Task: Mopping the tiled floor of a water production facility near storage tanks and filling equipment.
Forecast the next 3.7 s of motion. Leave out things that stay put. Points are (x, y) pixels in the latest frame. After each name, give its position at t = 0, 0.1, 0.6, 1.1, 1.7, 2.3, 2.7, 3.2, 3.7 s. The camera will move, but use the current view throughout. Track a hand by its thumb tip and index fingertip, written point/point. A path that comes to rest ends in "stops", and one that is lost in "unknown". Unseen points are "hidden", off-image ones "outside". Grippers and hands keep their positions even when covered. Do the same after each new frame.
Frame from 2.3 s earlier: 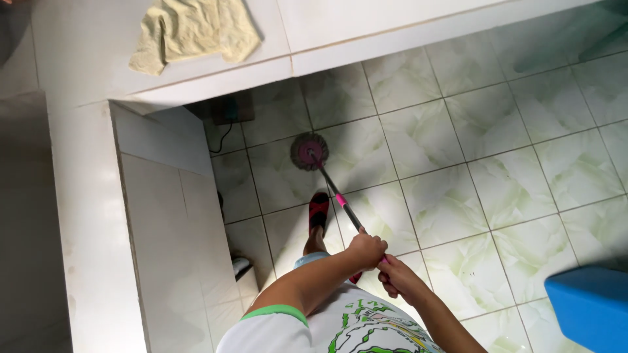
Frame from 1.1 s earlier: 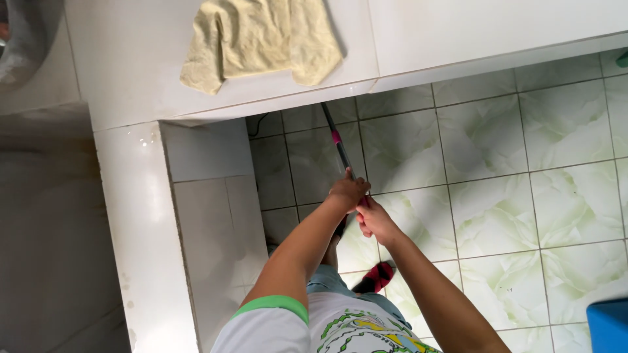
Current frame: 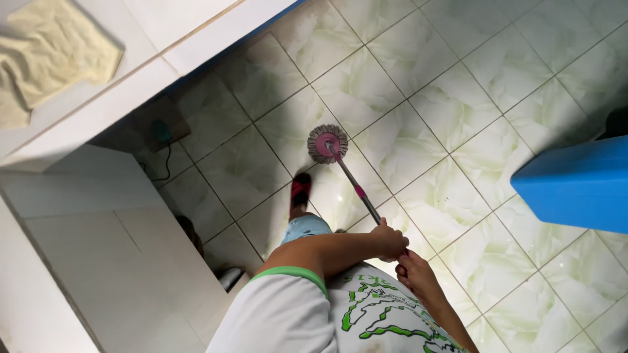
pink spin mop with metal handle: (359, 191) (364, 176) (357, 82) (365, 99) (397, 166) (390, 87) (407, 100) (443, 156) (433, 153)
left hand: (396, 258)/(401, 244) (401, 240)/(406, 226) (387, 136)/(392, 131) (399, 158)/(400, 150) (429, 231)/(431, 221) (410, 140)/(414, 132) (425, 154)/(428, 145) (494, 201)/(488, 194) (472, 193)/(468, 181)
right hand: (400, 257)/(396, 258) (405, 237)/(403, 240) (387, 129)/(386, 129) (404, 152)/(399, 151) (432, 228)/(425, 228) (414, 135)/(413, 136) (433, 145)/(434, 149) (478, 185)/(477, 188) (454, 191)/(452, 196)

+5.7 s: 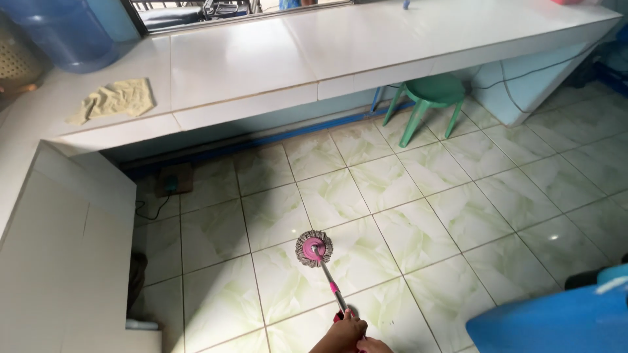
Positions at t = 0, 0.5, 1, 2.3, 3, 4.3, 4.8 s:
pink spin mop with metal handle: (334, 286) outside outside (332, 289) outside (341, 266) (330, 347)
left hand: (363, 344)/(361, 335) outside outside (352, 352)/(354, 343) outside (347, 326)/(354, 314) outside

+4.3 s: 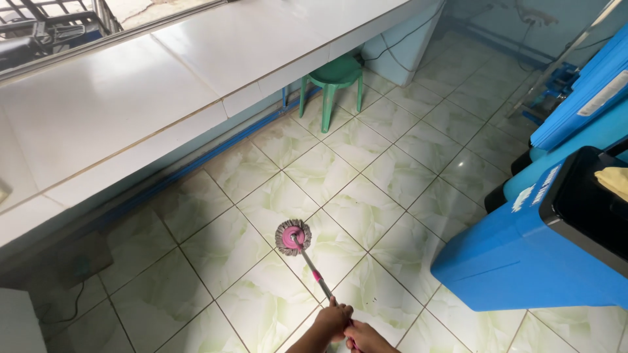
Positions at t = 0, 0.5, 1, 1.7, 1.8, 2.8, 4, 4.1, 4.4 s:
pink spin mop with metal handle: (317, 276) outside (329, 350) (257, 278) (256, 277) (236, 285) outside outside outside
left hand: (344, 329)/(346, 314) outside outside (279, 329)/(283, 314) (277, 326)/(281, 312) (265, 337)/(269, 321) outside outside outside

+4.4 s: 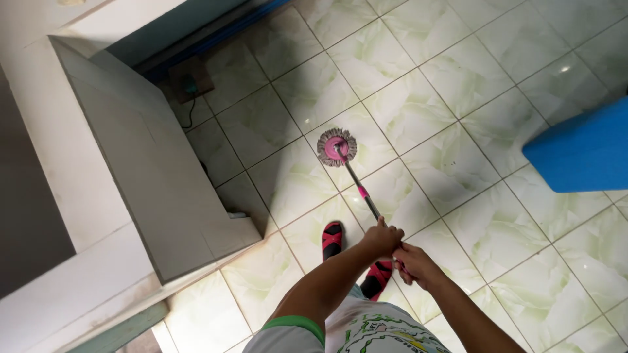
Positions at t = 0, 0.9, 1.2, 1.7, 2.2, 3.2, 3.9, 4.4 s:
pink spin mop with metal handle: (363, 192) (346, 227) (370, 288) (362, 269) (310, 197) (355, 326) (290, 274) (259, 245)
left hand: (395, 253)/(396, 235) (378, 286)/(381, 270) outside/(417, 334) (405, 328)/(410, 310) (350, 246)/(351, 231) outside (336, 322)/(337, 302) (297, 290)/(297, 278)
right hand: (395, 252)/(393, 255) (383, 292)/(384, 297) outside (413, 336)/(409, 343) (347, 247)/(347, 251) outside (333, 329)/(336, 326) (292, 299)/(295, 297)

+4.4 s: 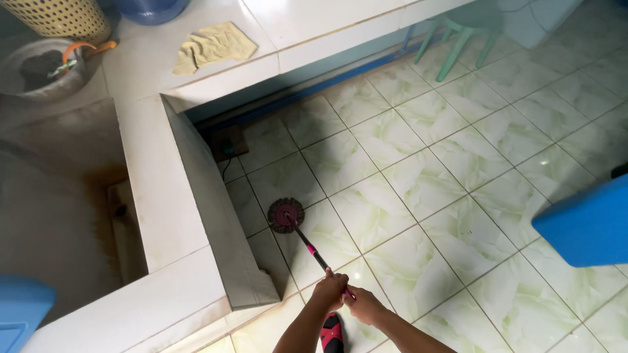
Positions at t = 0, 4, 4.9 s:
pink spin mop with metal handle: (311, 249) (370, 232) (369, 310)
left hand: (343, 295)/(343, 284) (399, 285)/(400, 279) outside/(416, 347)

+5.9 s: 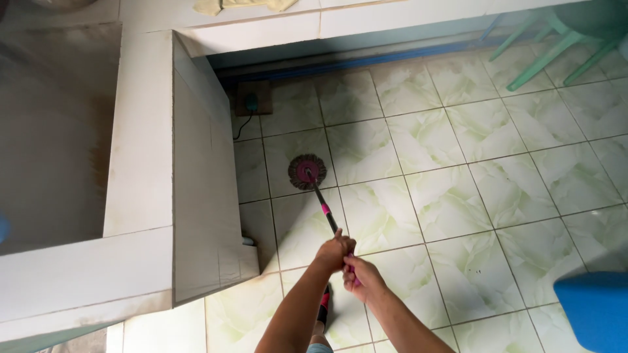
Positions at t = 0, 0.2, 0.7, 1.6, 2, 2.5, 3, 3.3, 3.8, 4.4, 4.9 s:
pink spin mop with metal handle: (325, 209) (342, 240) (392, 340) (355, 189) (372, 211) (442, 315) (421, 262) (396, 199) (391, 200) (462, 302) (450, 240)
left hand: (347, 260)/(349, 252) (370, 300)/(372, 288) outside (388, 243)/(388, 231) (411, 271)/(409, 260) outside (466, 327)/(462, 313) (424, 262)/(429, 245) (421, 261)/(423, 250) outside (478, 305)/(478, 293)
right hand: (346, 259)/(351, 263) (371, 297)/(376, 303) outside (389, 238)/(391, 237) (416, 274)/(413, 270) outside (475, 334)/(475, 333) (430, 253)/(432, 253) (428, 257)/(427, 253) outside (492, 309)/(493, 309)

